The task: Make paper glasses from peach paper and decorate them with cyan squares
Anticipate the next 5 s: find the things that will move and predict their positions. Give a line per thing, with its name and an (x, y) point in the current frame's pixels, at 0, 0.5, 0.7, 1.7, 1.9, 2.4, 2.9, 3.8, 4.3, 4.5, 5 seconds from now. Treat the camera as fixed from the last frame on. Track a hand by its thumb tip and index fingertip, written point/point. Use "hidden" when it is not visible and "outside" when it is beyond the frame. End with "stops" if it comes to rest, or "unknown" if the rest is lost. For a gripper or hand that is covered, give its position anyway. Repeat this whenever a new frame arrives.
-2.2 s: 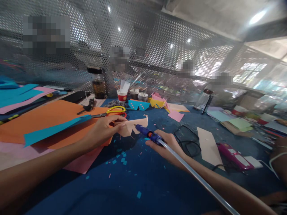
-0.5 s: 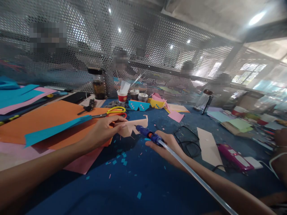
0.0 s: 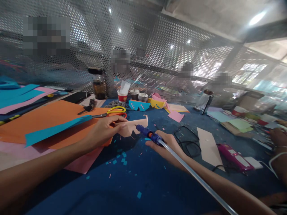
blue hot glue gun: (149, 134) (149, 135) (150, 134) (147, 150) (147, 154) (146, 156) (150, 148) (154, 133) (152, 135) stops
small cyan paper square: hidden hidden hidden hidden hidden (124, 161) (124, 153) (135, 124) stops

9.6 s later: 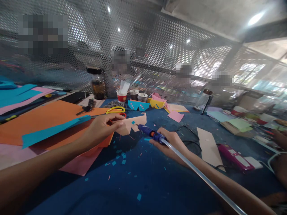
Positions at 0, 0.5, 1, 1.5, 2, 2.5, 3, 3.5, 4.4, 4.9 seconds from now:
blue hot glue gun: (151, 134) (151, 134) (151, 134) (156, 130) (150, 142) (145, 158) (146, 157) (151, 145) (158, 129) (154, 137)
right hand: (151, 141)/(158, 140) (151, 142)/(157, 141) (151, 141)/(157, 140) (152, 140)/(156, 140) (147, 154)/(152, 150) (146, 170)/(151, 163) (146, 170)/(151, 162) (148, 157)/(154, 153) (154, 139)/(156, 138) (152, 147)/(156, 145)

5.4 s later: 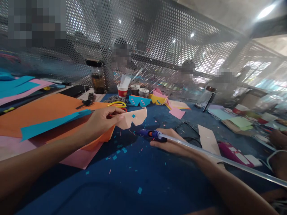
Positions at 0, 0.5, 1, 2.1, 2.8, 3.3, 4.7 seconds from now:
blue hot glue gun: (152, 135) (151, 135) (151, 134) (160, 130) stops
right hand: (150, 144)/(156, 143) (150, 144)/(156, 143) (149, 143)/(156, 142) (157, 140)/(161, 136) stops

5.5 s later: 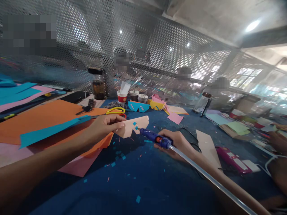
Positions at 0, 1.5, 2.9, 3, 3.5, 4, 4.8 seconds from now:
peach paper glasses: (132, 125) (132, 125) (137, 127) (136, 127) (138, 129) stops
blue hot glue gun: (156, 138) (164, 128) (148, 151) stops
small cyan paper square: (135, 124) (134, 122) (139, 124) (139, 124) (140, 128) stops
small cyan paper square: (137, 128) (136, 127) (142, 128) (143, 129) (143, 132) stops
left hand: (126, 124)/(126, 123) (126, 123)/(125, 123) (129, 127)/(127, 125) (129, 127)/(128, 125) (131, 130)/(129, 127) stops
right hand: (156, 147)/(156, 141) (158, 137)/(161, 135) (143, 133)/(145, 128) (141, 132)/(143, 127) (142, 134)/(143, 130) (143, 135)/(142, 133) (144, 134)/(146, 135)

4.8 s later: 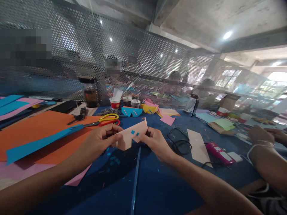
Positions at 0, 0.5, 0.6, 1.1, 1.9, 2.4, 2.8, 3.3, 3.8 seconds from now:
peach paper glasses: (130, 134) (131, 134) (131, 134) (131, 134) (131, 135) (131, 135) (129, 138) (128, 140) (128, 141)
small cyan paper square: (133, 132) (133, 132) (133, 132) (133, 133) (133, 133) (133, 134) (132, 136) (129, 139) (129, 140)
small cyan paper square: (137, 134) (136, 134) (136, 134) (137, 135) (137, 135) (136, 135) (135, 137) (133, 140) (133, 141)
left hand: (123, 134)/(123, 133) (124, 134)/(123, 133) (124, 134)/(123, 133) (124, 134)/(123, 133) (124, 134)/(123, 134) (124, 135)/(124, 134) (125, 135)/(125, 136) (129, 140)/(127, 142) (130, 141)/(127, 143)
right hand: (137, 137)/(138, 138) (135, 137)/(136, 136) (135, 137)/(136, 136) (136, 138)/(136, 134) (136, 138)/(136, 135) (137, 138)/(136, 134) (135, 139)/(135, 135) (134, 142)/(136, 142) (134, 143)/(137, 144)

